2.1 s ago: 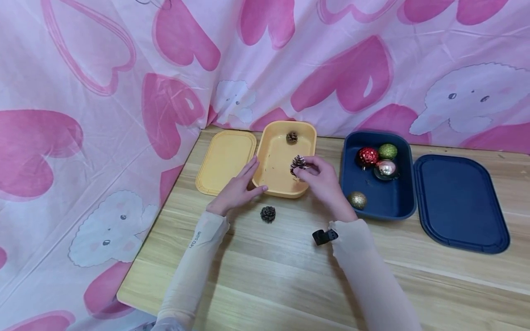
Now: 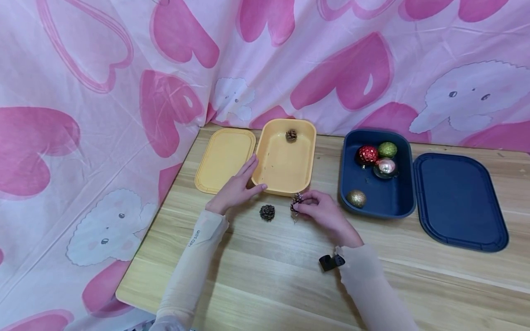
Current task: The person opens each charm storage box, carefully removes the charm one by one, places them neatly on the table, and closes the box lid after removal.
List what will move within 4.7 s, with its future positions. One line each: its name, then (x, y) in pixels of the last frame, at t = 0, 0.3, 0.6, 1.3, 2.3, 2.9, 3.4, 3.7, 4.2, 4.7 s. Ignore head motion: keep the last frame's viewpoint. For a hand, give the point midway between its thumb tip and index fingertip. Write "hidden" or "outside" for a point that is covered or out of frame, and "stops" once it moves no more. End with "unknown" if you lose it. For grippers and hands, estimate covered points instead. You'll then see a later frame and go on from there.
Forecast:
white-tipped pine cone: (297, 202) (297, 207) (295, 211) (296, 213) (296, 215) stops
right hand: (298, 205) (297, 208) (296, 211) (296, 214) (298, 216) (299, 216) (301, 214) (303, 212) stops

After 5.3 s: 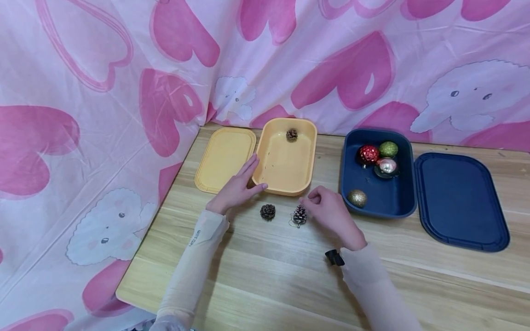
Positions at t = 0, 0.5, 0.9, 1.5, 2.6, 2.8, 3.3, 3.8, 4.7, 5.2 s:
brown pine cone: (291, 135) (291, 135) (291, 135) (291, 135) (291, 135) (291, 135) (290, 135) (288, 137) (287, 150) (285, 155)
right hand: (306, 201) (301, 177) (296, 162) (292, 153) (293, 145) (293, 143) (291, 140) (289, 142) (291, 149) (287, 153)

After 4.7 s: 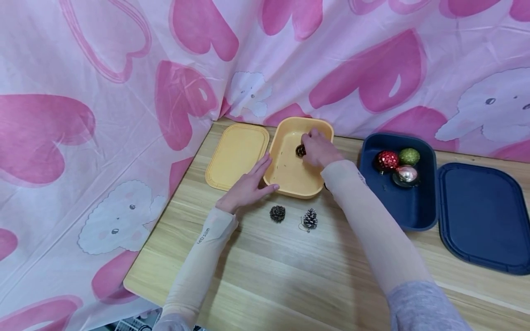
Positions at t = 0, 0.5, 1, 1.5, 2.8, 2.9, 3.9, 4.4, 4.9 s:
brown pine cone: (301, 151) (299, 156) (297, 157) (296, 156) (307, 150) (308, 150) (319, 169) (323, 177) (321, 190)
right hand: (305, 149) (301, 154) (298, 159) (294, 157) (302, 150) (303, 150) (315, 166) (318, 175) (318, 189)

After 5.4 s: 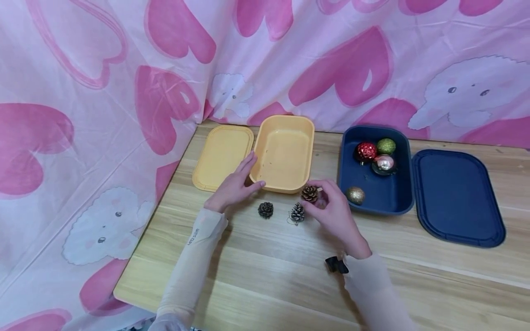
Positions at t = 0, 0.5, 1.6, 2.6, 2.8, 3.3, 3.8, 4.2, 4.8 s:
brown pine cone: (310, 194) (316, 206) (328, 216) (336, 218) stops
right hand: (305, 194) (315, 206) (329, 217) (337, 218) stops

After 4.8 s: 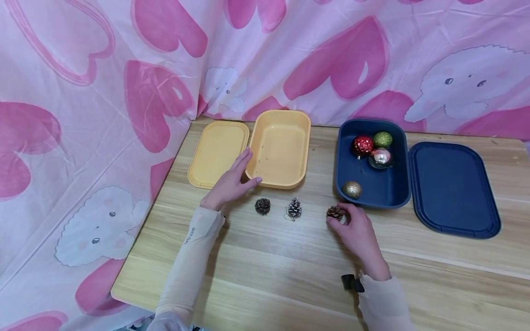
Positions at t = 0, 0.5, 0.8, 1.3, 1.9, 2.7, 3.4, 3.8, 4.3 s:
right hand: (336, 212) (337, 212) (338, 212) (341, 213) (344, 211) (350, 209) (365, 188) (365, 184) (357, 185)

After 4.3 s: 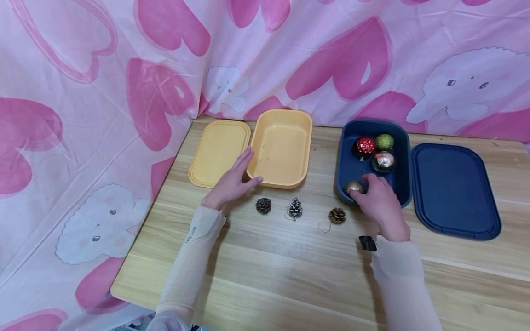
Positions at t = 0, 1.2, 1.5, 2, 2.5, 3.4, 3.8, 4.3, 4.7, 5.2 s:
gold glitter ball ornament: (354, 190) (354, 186) (356, 185) (361, 181) (365, 178) (367, 175) (367, 174) (366, 174) (365, 175) (360, 176)
right hand: (359, 185) (356, 182) (358, 180) (363, 176) (367, 172) (371, 170) (370, 170) (369, 171) (368, 173) (364, 176)

